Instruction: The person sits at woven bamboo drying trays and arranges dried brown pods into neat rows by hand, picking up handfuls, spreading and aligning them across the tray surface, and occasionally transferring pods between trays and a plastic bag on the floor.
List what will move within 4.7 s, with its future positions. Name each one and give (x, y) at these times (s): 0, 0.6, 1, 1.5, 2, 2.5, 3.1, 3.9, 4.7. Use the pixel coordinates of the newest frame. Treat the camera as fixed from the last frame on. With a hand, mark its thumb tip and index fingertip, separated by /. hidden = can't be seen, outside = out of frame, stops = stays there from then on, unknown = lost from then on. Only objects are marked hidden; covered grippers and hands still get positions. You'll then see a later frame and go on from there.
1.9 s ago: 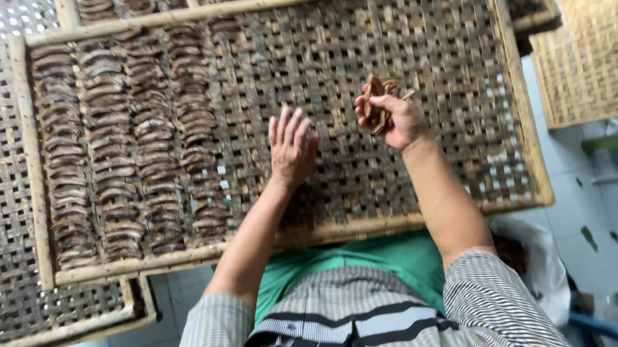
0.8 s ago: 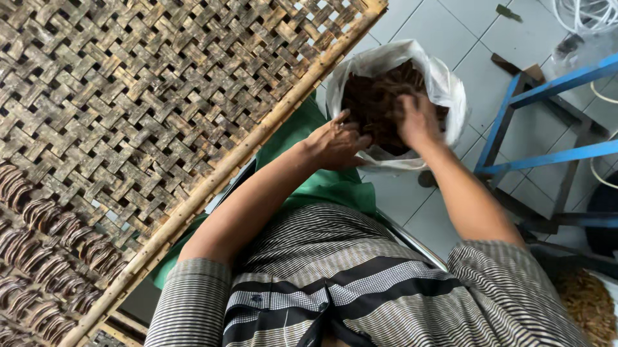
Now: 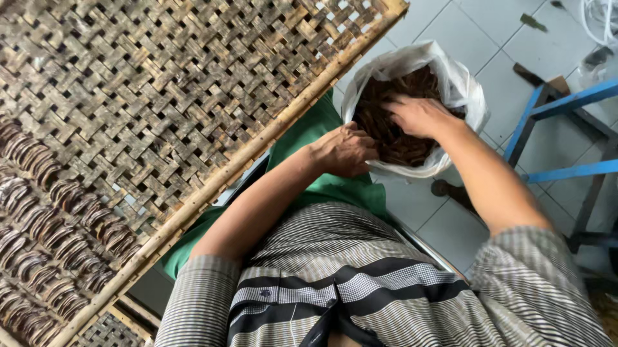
large handful of dried brown pods: (63, 196) (63, 196) (63, 196) (63, 196) (58, 210) (69, 201) (66, 199) (71, 202) (79, 201)
white plastic bag of pods: (410, 111) (406, 113) (324, 124) stops
left hand: (365, 170)/(366, 160) (362, 169)/(356, 154) (370, 176)/(390, 127) (68, 168)/(69, 151) (44, 191)/(47, 182) (53, 201)/(55, 187) (59, 191)/(62, 184) (89, 194)/(74, 189) (81, 195)/(77, 187)
right hand: (393, 119)/(383, 104) (433, 107)/(433, 92) (323, 82)/(274, 107) (283, 61)/(270, 77) (264, 92)/(262, 94) (260, 100)/(260, 98) (257, 101)/(257, 98) stops

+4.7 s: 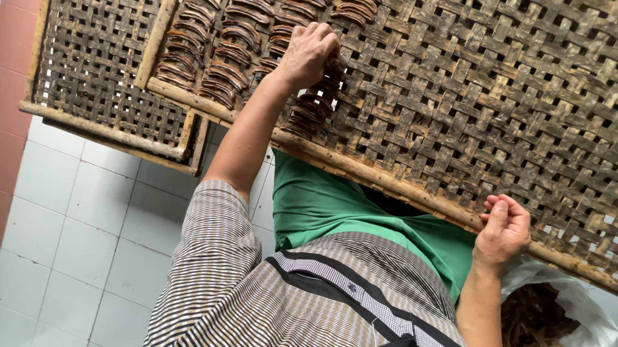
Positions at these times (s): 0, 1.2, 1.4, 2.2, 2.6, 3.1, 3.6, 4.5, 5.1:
large handful of dried brown pods: (331, 64) (325, 69) (325, 75) (363, 115) (338, 142) (259, 128) (288, 116) (278, 121) (247, 140)
left hand: (326, 54)/(336, 49) (326, 58)/(337, 56) (340, 72)/(340, 58) (364, 109)/(363, 105) (315, 126)/(322, 126) (243, 114)/(255, 104) (297, 112)/(298, 101) (270, 105)/(273, 89) (231, 118)/(232, 105)
right hand: (502, 201)/(502, 199) (496, 203)/(496, 203) (496, 202)/(494, 202) (430, 162)/(427, 149) (393, 134)/(387, 133) (319, 99)/(314, 92) (325, 100)/(325, 97) (292, 102)/(287, 113) (305, 128)/(298, 117)

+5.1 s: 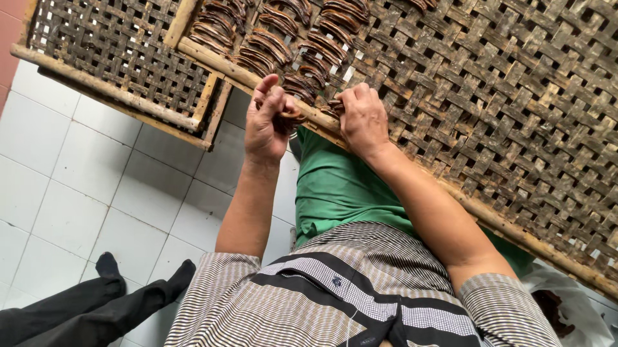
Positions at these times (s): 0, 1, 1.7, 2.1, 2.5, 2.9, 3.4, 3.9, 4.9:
large handful of dried brown pods: (288, 116) (310, 111) (388, 91) (388, 93) (389, 91) (380, 83) (393, 87) (391, 91) (389, 91)
left hand: (276, 90)/(275, 76) (306, 87)/(300, 78) (381, 56)/(386, 57) (389, 70)/(389, 63) (391, 71)/(391, 64) (367, 66)/(369, 50) (400, 87)/(396, 63) stops
right hand: (345, 110)/(340, 98) (362, 92)/(362, 77) (418, 16)/(419, 6) (412, 6)/outside (409, 23)/(413, 16) (404, 49)/(394, 46) (420, 83)/(413, 79) outside outside

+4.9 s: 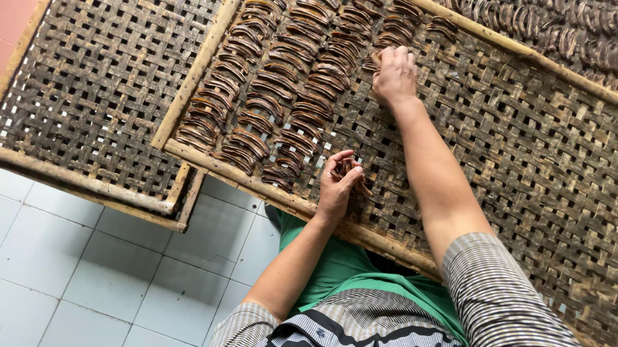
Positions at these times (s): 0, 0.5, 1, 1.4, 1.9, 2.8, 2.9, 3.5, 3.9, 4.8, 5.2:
large handful of dried brown pods: (351, 174) (350, 175) (351, 173) (351, 175) (350, 177) (498, 250) (543, 303) outside hidden hidden hidden
left hand: (358, 168)/(352, 152) (357, 168)/(351, 151) (350, 165)/(346, 148) (349, 164)/(346, 149) (349, 165)/(345, 150) (477, 217)/(487, 213) (539, 276)/(540, 276) outside outside outside/(487, 344) (477, 346)/(480, 338)
right hand: (381, 67)/(383, 52) (385, 62)/(385, 44) (381, 60)/(382, 41) (400, 36)/(393, 21) (380, 48)/(390, 19) (489, 261)/(507, 234) (531, 314)/(546, 287) outside outside outside outside

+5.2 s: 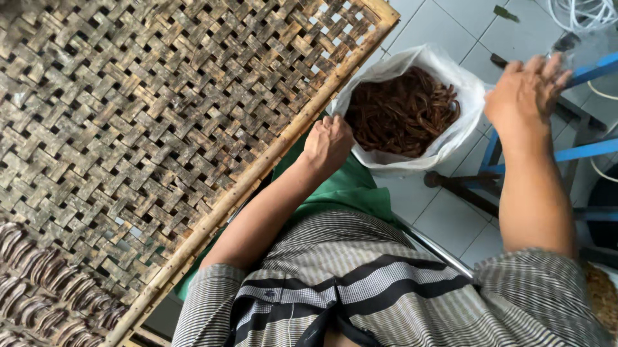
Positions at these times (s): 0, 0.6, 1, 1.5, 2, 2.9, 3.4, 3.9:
woven bamboo tray with rows of pods: (126, 96) (126, 96) (126, 96) (144, 110) (112, 117) (78, 138) (186, 82) (129, 115)
white plastic bag of pods: (408, 113) (360, 116) stops
left hand: (343, 140)/(339, 133) (172, 101)/(97, 64) (49, 209)/outside outside outside outside (106, 318)/(136, 303) (169, 245)/(105, 253)
right hand: (461, 103)/(477, 84) (308, 30)/(223, 35) (242, 139)/(242, 168) (324, 92)/(316, 99) (293, 44)/(268, 26) (295, 55)/(270, 44) outside/(358, 2) (203, 138)/(191, 160)

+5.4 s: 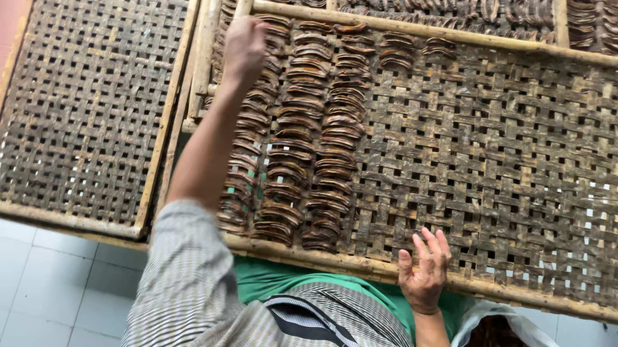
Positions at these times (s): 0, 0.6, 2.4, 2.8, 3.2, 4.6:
few dried brown pods: (272, 27) hidden hidden (273, 27) (259, 19) (254, 30)
left hand: (266, 16)/(265, 27) (251, 248)/(261, 251) unknown
right hand: (403, 249)/(417, 236) (408, 238)/(421, 224) (460, 271)/(483, 259) (446, 264)/(469, 252) (432, 261)/(456, 246) (427, 256)/(442, 241)

